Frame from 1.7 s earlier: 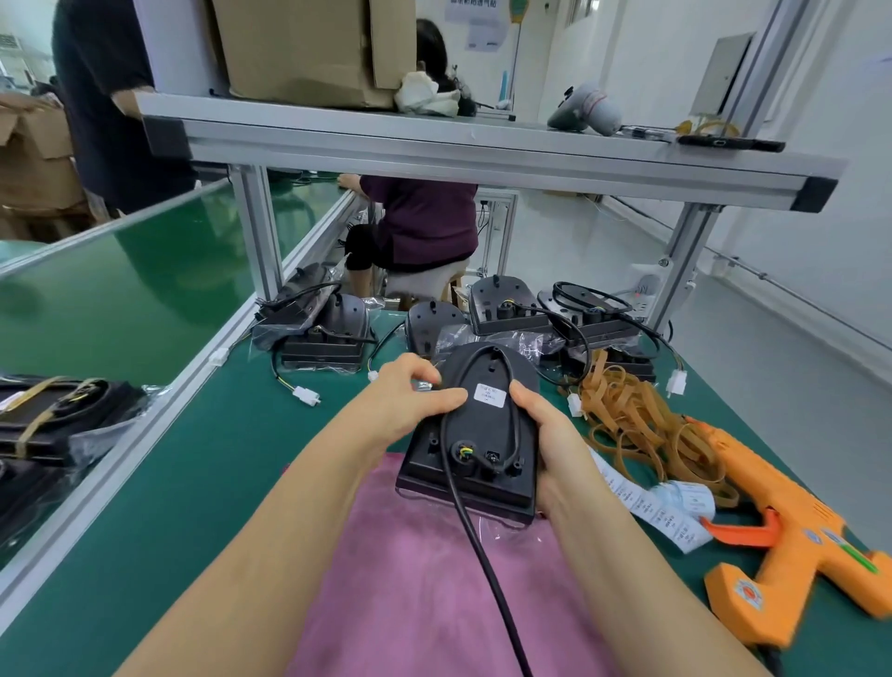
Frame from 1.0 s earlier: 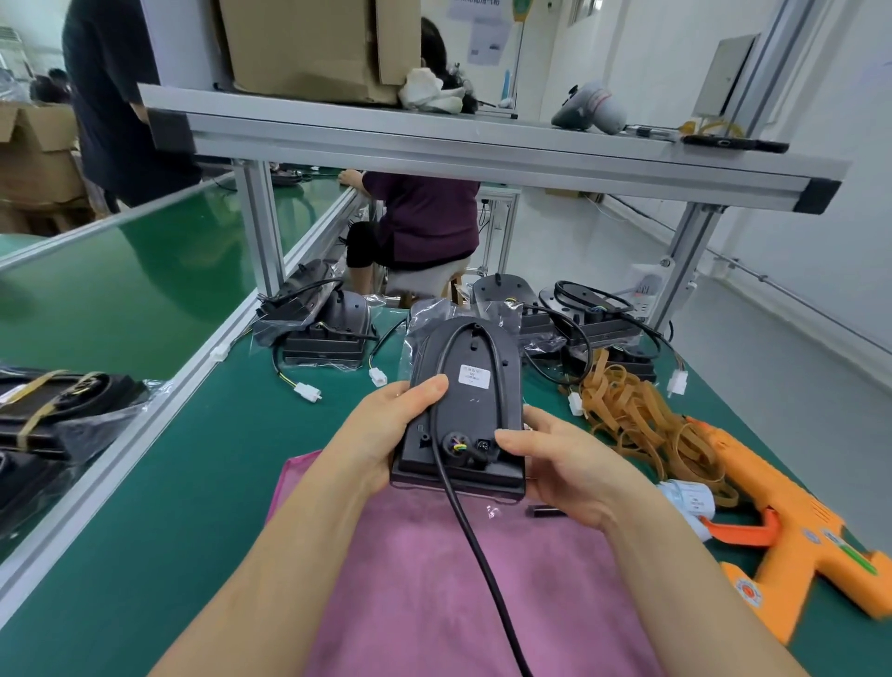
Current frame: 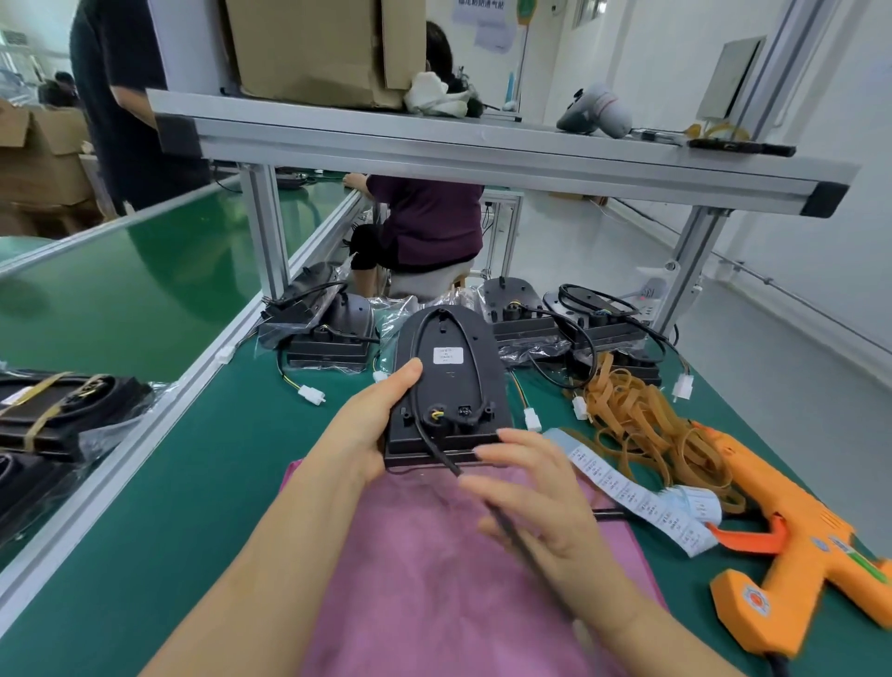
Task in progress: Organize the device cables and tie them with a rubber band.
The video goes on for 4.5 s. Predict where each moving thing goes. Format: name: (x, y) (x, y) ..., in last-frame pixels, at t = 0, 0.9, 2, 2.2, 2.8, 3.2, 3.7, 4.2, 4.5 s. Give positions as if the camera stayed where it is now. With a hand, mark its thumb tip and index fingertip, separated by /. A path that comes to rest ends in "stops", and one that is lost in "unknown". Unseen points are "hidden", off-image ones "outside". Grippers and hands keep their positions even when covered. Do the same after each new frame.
black device with cable: (446, 388) (477, 404) (480, 505) (461, 476) (458, 473) (469, 499) (464, 498) (473, 515) (479, 525)
tan rubber band: hidden hidden hidden hidden (627, 394) (501, 337) (480, 389) (478, 402) (480, 404)
left hand: (426, 365)/(440, 380) (450, 390)/(459, 393) (549, 361)/(556, 367) (588, 404)/(608, 408) (634, 402)/(623, 393) (505, 325)/(502, 326) (477, 406)/(479, 408) (479, 380)/(468, 381) (479, 368)/(471, 368)
right hand: (473, 504)/(458, 471) (525, 384)/(515, 348) (483, 447)/(471, 454) (496, 452)/(482, 455) (492, 462)/(482, 463) (479, 460)/(487, 416) (472, 462)/(455, 405) (472, 479)/(454, 473) (474, 488)/(469, 484)

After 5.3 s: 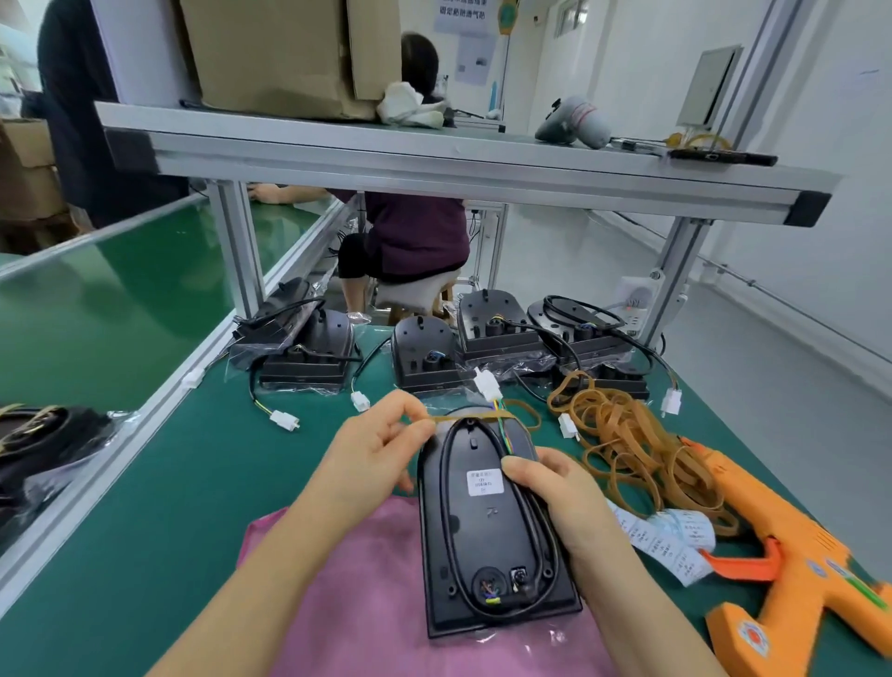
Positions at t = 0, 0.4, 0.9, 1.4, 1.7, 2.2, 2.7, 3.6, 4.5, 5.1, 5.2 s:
black device with cable: (491, 519) (480, 528) (489, 508) (470, 505) (470, 506) (462, 515) (464, 504) (454, 507) (464, 453) (402, 468) (410, 494)
tan rubber band: (467, 416) (475, 439) (485, 469) (468, 464) (472, 455) (466, 465) (474, 465) (468, 469) (494, 446) (422, 482) (424, 507)
left hand: (423, 425)/(424, 435) (480, 486)/(505, 484) (425, 486)/(418, 493) (475, 486)/(417, 412) (467, 475)/(457, 448) (461, 481)/(453, 445) (453, 482)/(402, 397) (431, 401)/(432, 421) (333, 427)/(400, 452) (362, 439)/(375, 415) (370, 448)/(392, 421)
right hand: (497, 466)/(500, 462) (486, 467)/(494, 473) (516, 465)/(507, 467) (487, 465)/(501, 441) (482, 477)/(498, 436) (481, 459)/(485, 465) (525, 441)/(486, 438) (521, 445)/(465, 443) (532, 452)/(487, 434) (601, 469)/(516, 462) (555, 444)/(504, 450)

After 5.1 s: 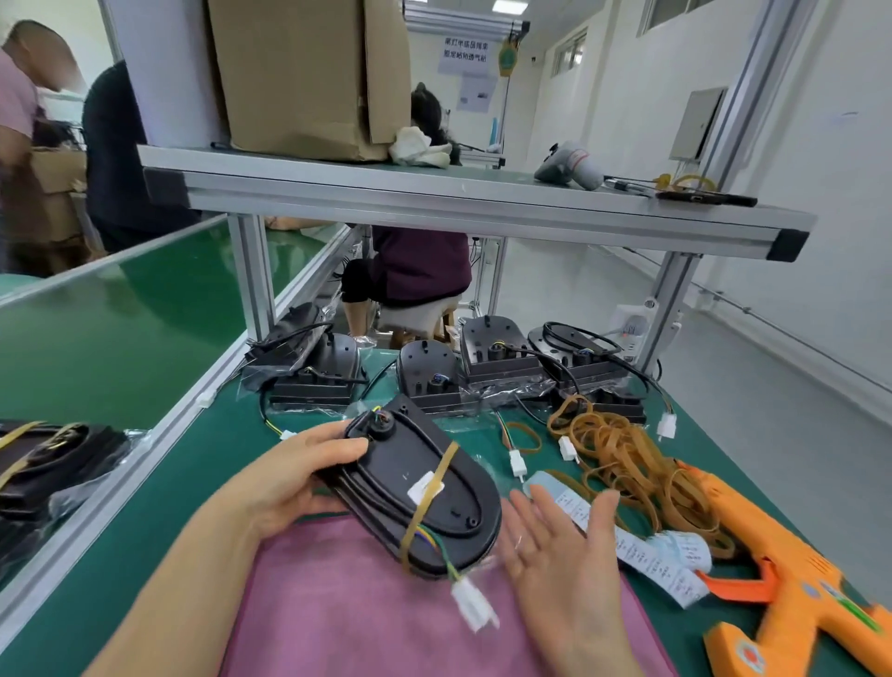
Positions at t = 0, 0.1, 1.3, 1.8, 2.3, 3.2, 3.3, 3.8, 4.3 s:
black device with cable: (410, 486) (417, 511) hidden (447, 534) (411, 537) (433, 539) (443, 535) (487, 534) (485, 534)
tan rubber band: (429, 500) (431, 524) hidden (446, 555) (425, 569) (450, 575) (456, 569) (491, 553) (491, 557)
tan rubber band: (521, 437) (521, 437) hidden (505, 367) (450, 408) (481, 422) (485, 424) (504, 432) (467, 429)
right hand: (599, 488)/(518, 482) (555, 463)/(506, 470) unknown

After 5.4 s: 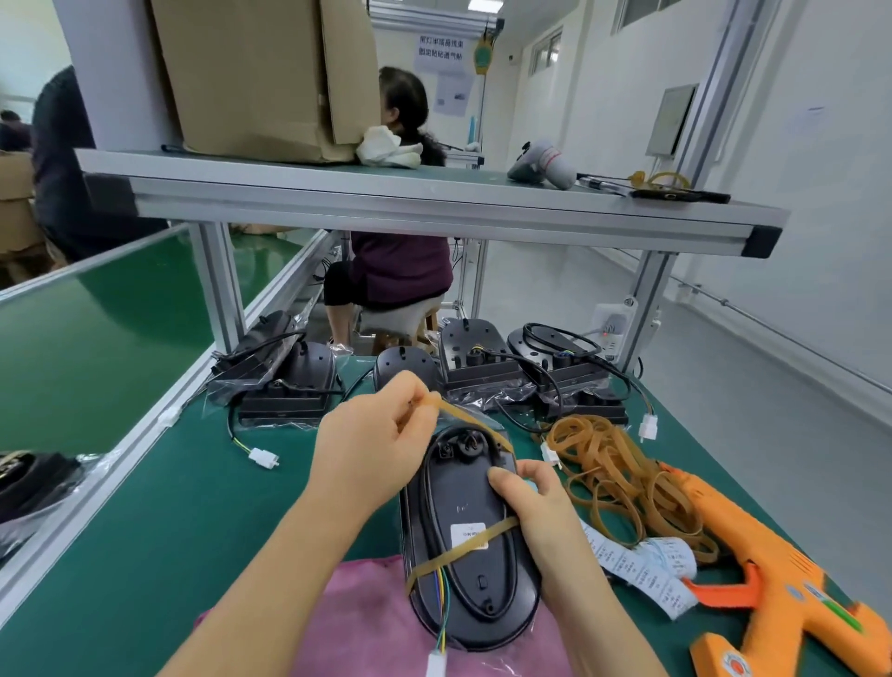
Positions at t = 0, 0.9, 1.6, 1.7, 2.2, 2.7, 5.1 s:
black device with cable: (467, 533) (485, 530) (455, 532) (453, 540) (450, 563) (441, 567) (440, 566)
tan rubber band: (463, 549) (482, 543) (444, 546) (440, 551) (449, 583) (432, 588) (438, 568)
tan rubber band: (470, 420) (482, 459) (464, 459) (462, 463) (453, 494) (440, 500) (441, 498)
left hand: (428, 396)/(417, 417) (430, 472)/(415, 475) (414, 451)/(451, 476) (413, 457)/(457, 483) (432, 471)/(431, 481) (433, 446)/(417, 462) (405, 513)/(429, 520)
right hand: (486, 470)/(497, 472) (512, 472)/(519, 463) (477, 477)/(514, 460) (472, 490)/(505, 466) (482, 475)/(480, 476) (459, 476)/(474, 477) (646, 532)/(651, 530)

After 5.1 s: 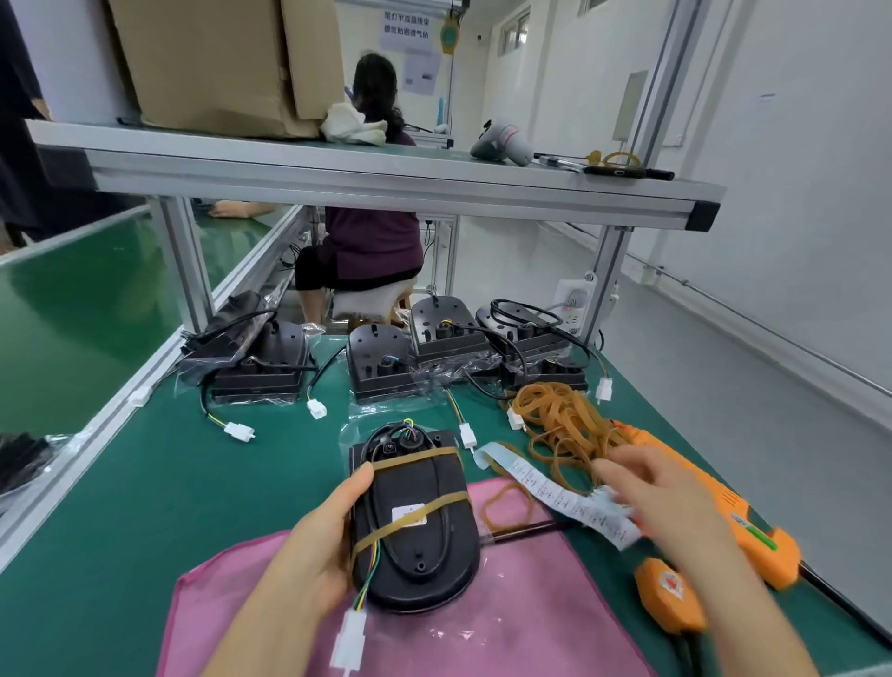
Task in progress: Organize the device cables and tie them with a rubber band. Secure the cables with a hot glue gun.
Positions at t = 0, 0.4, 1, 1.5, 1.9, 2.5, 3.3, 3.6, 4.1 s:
black device with cable: (413, 516) (413, 515) (413, 518) (404, 510) (397, 498) (403, 499) stops
tan rubber band: (411, 518) (411, 512) (410, 517) (401, 509) stops
orange hot glue gun: (711, 503) (704, 505) (738, 501) (636, 413) (569, 436) (562, 459) (562, 473) (562, 461) (553, 468)
left hand: (379, 470)/(402, 477) (379, 469)/(404, 477) (379, 469)/(403, 479) (371, 459)/(392, 473) (368, 450)/(385, 464) stops
right hand: (593, 471)/(599, 471) (678, 520)/(728, 566) (650, 453)/(670, 414) (563, 447)/(543, 411) (537, 485)/(539, 472) (537, 498)/(538, 493) (537, 514)/(539, 506) (535, 501)/(537, 495) (527, 508)/(532, 500)

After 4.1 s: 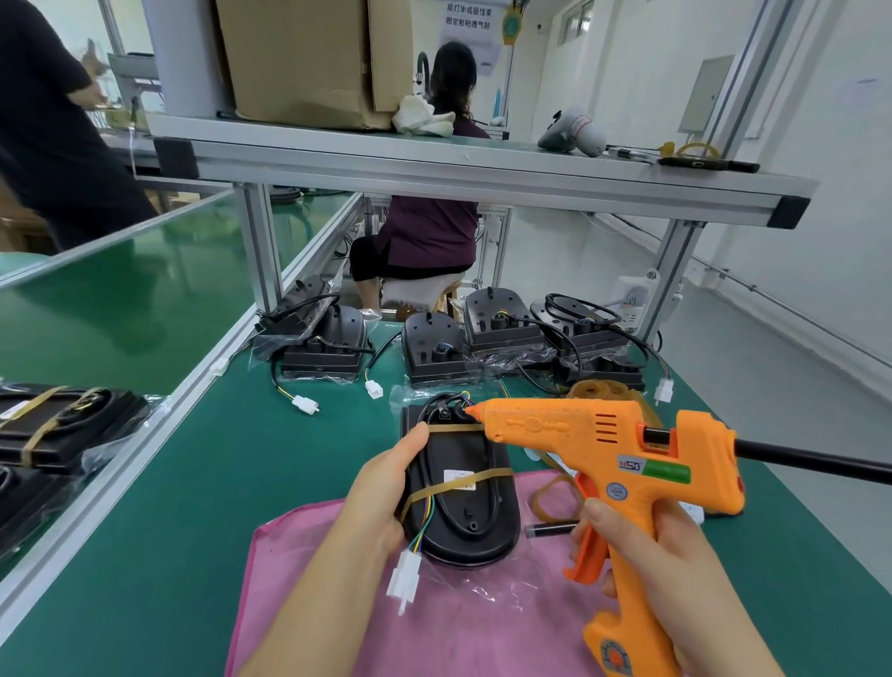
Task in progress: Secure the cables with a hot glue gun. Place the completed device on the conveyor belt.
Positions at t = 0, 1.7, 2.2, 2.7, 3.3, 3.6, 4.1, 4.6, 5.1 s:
black device with cable: (459, 480) hidden (448, 478) (447, 480) (430, 506) (384, 427) (150, 371) outside outside
tan rubber band: (456, 483) hidden (446, 482) (444, 482) (425, 508) (386, 419) (121, 364) outside outside
tan rubber band: (459, 427) hidden (453, 425) (455, 427) (467, 456) (425, 391) (193, 380) outside outside
orange hot glue gun: (616, 459) hidden (772, 507) (754, 499) (729, 482) (729, 482) hidden hidden hidden

